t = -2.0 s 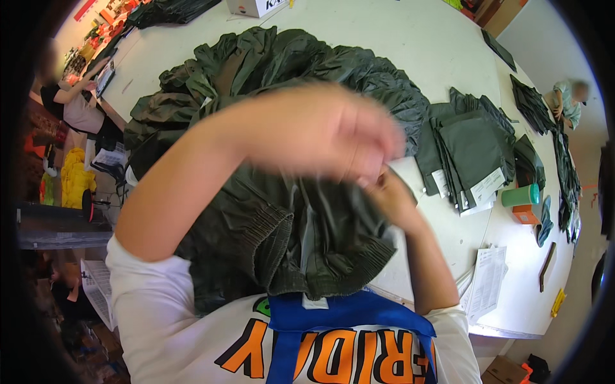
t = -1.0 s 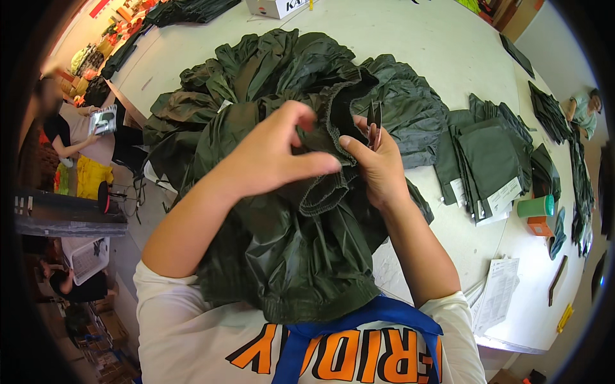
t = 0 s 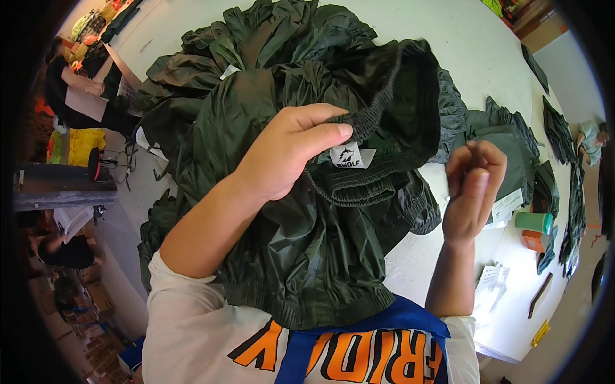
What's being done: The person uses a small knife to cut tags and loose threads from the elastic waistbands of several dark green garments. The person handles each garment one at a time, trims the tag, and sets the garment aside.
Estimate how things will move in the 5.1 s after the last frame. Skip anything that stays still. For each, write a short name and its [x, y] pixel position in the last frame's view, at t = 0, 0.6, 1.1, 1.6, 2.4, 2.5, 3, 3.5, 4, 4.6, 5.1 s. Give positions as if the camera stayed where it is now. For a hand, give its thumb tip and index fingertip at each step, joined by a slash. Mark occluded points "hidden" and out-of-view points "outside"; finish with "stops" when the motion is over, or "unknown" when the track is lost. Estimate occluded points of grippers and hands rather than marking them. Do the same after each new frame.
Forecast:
small metal thread snips: [474, 158] [394, 136] [399, 137] [402, 141] [401, 134] [400, 134] [391, 129] [423, 152] [400, 182] [429, 144] [389, 152]
dark green elastic-waist pants: [341, 130] [331, 124] [334, 124] [336, 122] [337, 119] [338, 119] [337, 120] [338, 123] [342, 128] [335, 125] [329, 124]
left hand: [345, 125]/[362, 132] [348, 115]/[349, 144] [347, 119]/[351, 144] [345, 117]/[359, 132] [346, 125]/[363, 130] [348, 126]/[365, 131] [350, 125]/[362, 136] [341, 114]/[357, 127] [346, 120]/[359, 128] [346, 162]/[357, 161] [327, 154]/[324, 151]
right hand: [468, 167]/[467, 142] [386, 150]/[400, 124] [387, 148]/[402, 126] [385, 154]/[404, 130] [385, 147]/[405, 125] [384, 147]/[403, 126] [379, 145]/[395, 122] [408, 172]/[423, 143] [398, 196]/[408, 173] [415, 165]/[436, 135] [378, 166]/[390, 146]

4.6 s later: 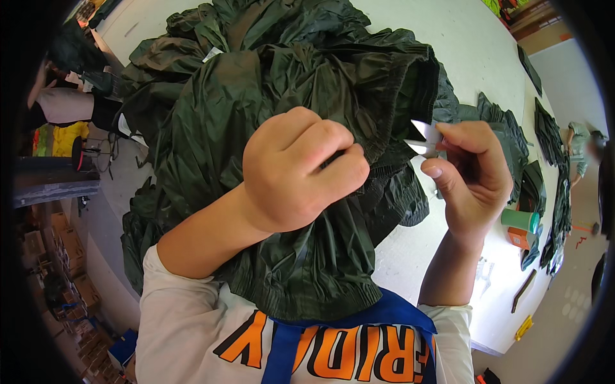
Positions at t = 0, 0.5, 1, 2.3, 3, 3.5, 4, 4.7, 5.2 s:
small metal thread snips: [433, 143] [387, 147] [370, 153] [385, 170] [380, 179] [381, 110] [480, 141] hidden hidden
dark green elastic-waist pants: [332, 115] [324, 112] [323, 110] [334, 116] [338, 113] [324, 157] [309, 191] stops
dark green elastic-waist pants: hidden hidden hidden hidden hidden hidden [369, 92] [380, 108] [361, 113]
left hand: [340, 156]/[354, 156] [320, 146]/[318, 143] [324, 157]/[321, 154] [335, 166]/[328, 173] [327, 162]/[329, 166] [378, 116]/[367, 122] [375, 58]/[383, 63] [368, 97]/[380, 62] [352, 73]/[372, 71]
right hand: [417, 164]/[442, 135] [374, 161]/[387, 140] [360, 170]/[373, 147] [372, 181]/[387, 170] [367, 194]/[381, 176] [371, 114]/[356, 104] [475, 128]/[460, 111] [354, 167]/[354, 139] [423, 90]/[420, 92]

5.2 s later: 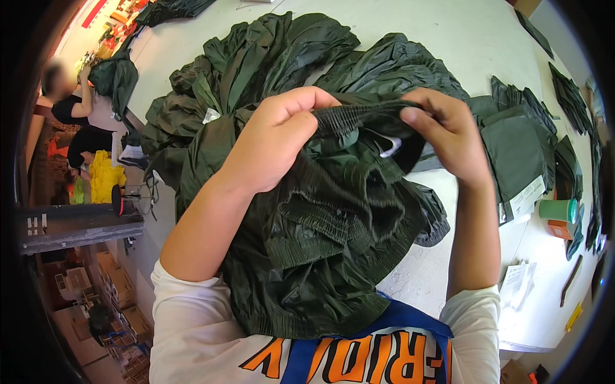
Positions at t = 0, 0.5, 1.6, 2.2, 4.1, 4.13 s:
small metal thread snips: hidden [390, 217] [359, 140] [344, 156] stops
dark green elastic-waist pants: [336, 158] [341, 143] [304, 140] [297, 142] stops
left hand: [316, 120]/[338, 111] [297, 143]/[332, 124] [287, 164]/[285, 163] [293, 170]/[283, 173] [300, 175]/[281, 172] [301, 175]/[281, 172]
right hand: [402, 112]/[401, 114] [349, 222]/[356, 171] [332, 148]/[326, 122] [318, 154]/[316, 148] [344, 175]/[345, 149] [344, 175]/[344, 149]

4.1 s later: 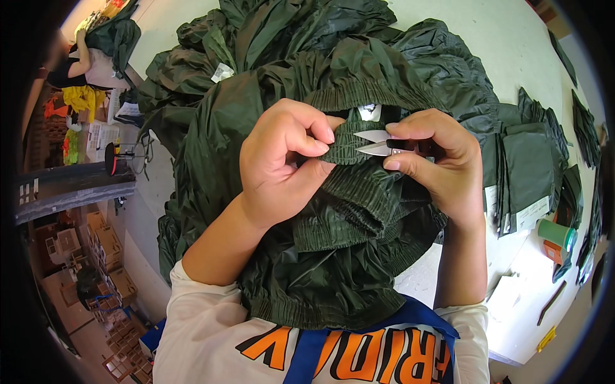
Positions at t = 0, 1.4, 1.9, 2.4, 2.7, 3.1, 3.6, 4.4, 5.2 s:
small metal thread snips: [389, 143] [391, 149] [379, 149] [391, 148] [477, 130] [446, 104] [466, 104] [470, 153] [410, 217]
dark green elastic-waist pants: [341, 120] [346, 121] [347, 122] [350, 118] [361, 120] [357, 119] [363, 125] [356, 120] [352, 114]
left hand: [336, 157]/[316, 151] [344, 158]/[323, 155] [342, 158]/[324, 155] [341, 158]/[319, 154] [330, 159]/[308, 156] [347, 147]/[336, 108] [407, 79]/[400, 67] [402, 73]/[393, 55] [392, 65]/[380, 41]
right hand: [386, 165]/[393, 135] [387, 167]/[391, 138] [381, 165]/[385, 140] [387, 169]/[394, 147] [466, 145]/[473, 117] [436, 113]/[442, 92] [454, 115]/[468, 91] [454, 169]/[470, 145] [432, 215]/[429, 217]

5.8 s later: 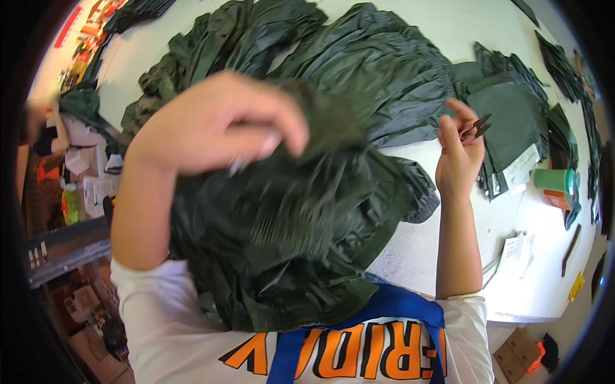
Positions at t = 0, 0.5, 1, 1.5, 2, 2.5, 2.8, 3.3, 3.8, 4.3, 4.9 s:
small metal thread snips: [474, 130] [449, 109] [404, 178] [402, 177] [442, 111] [438, 100] [459, 126] [476, 127] [457, 134] [461, 132] [462, 128]
dark green elastic-waist pants: [298, 178] [336, 176] stops
dark green elastic-waist pants: [370, 82] [370, 82] [392, 64] [394, 65] [393, 72] [393, 73] [402, 80] [416, 93] [409, 93] stops
left hand: [278, 137]/[295, 127] [397, 141]/[410, 131] [418, 90]/[407, 72] [424, 118]/[421, 75] [413, 122]/[414, 74] [410, 120]/[414, 71] [406, 111]/[443, 105] [426, 114]/[430, 113] [438, 98]/[435, 95] [438, 101]/[438, 103] [437, 105]/[439, 107]
right hand: [436, 120]/[444, 104] [457, 94]/[447, 86] [401, 165]/[399, 140] [396, 164]/[393, 144] [440, 115]/[454, 113] [446, 104]/[458, 101] [444, 135]/[451, 114] [462, 136]/[455, 118] [451, 144]/[466, 131] [456, 141]/[468, 132] [457, 137]/[470, 126]

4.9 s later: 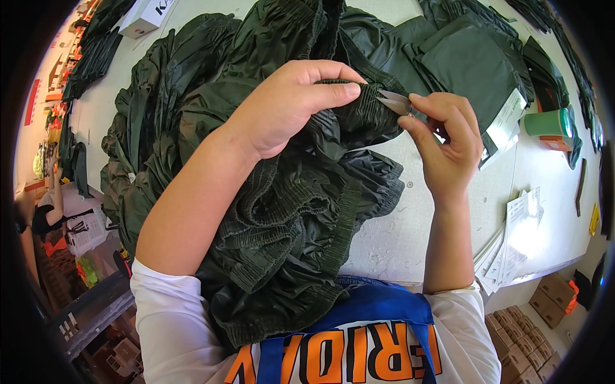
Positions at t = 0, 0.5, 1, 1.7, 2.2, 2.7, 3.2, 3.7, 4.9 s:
small metal thread snips: [406, 107] [402, 108] [404, 117] [403, 118] [421, 138] [439, 130] [436, 128] [408, 128] [397, 164]
dark green elastic-waist pants: [327, 86] [327, 86] [327, 87] [327, 87] [331, 85] [337, 85] [339, 93] stops
left hand: [357, 91]/[366, 91] [358, 94]/[367, 95] [360, 97]/[368, 101] [362, 100]/[366, 104] [347, 122]/[350, 113] [344, 139]/[337, 145] [347, 150]/[337, 152] stops
right hand: [402, 119]/[415, 101] [401, 121]/[413, 102] [402, 131]/[413, 110] [401, 129]/[412, 112] [383, 143]/[389, 99] [408, 151]/[414, 115] [396, 144]/[399, 125] [371, 143]/[376, 140] [391, 176]/[399, 158]

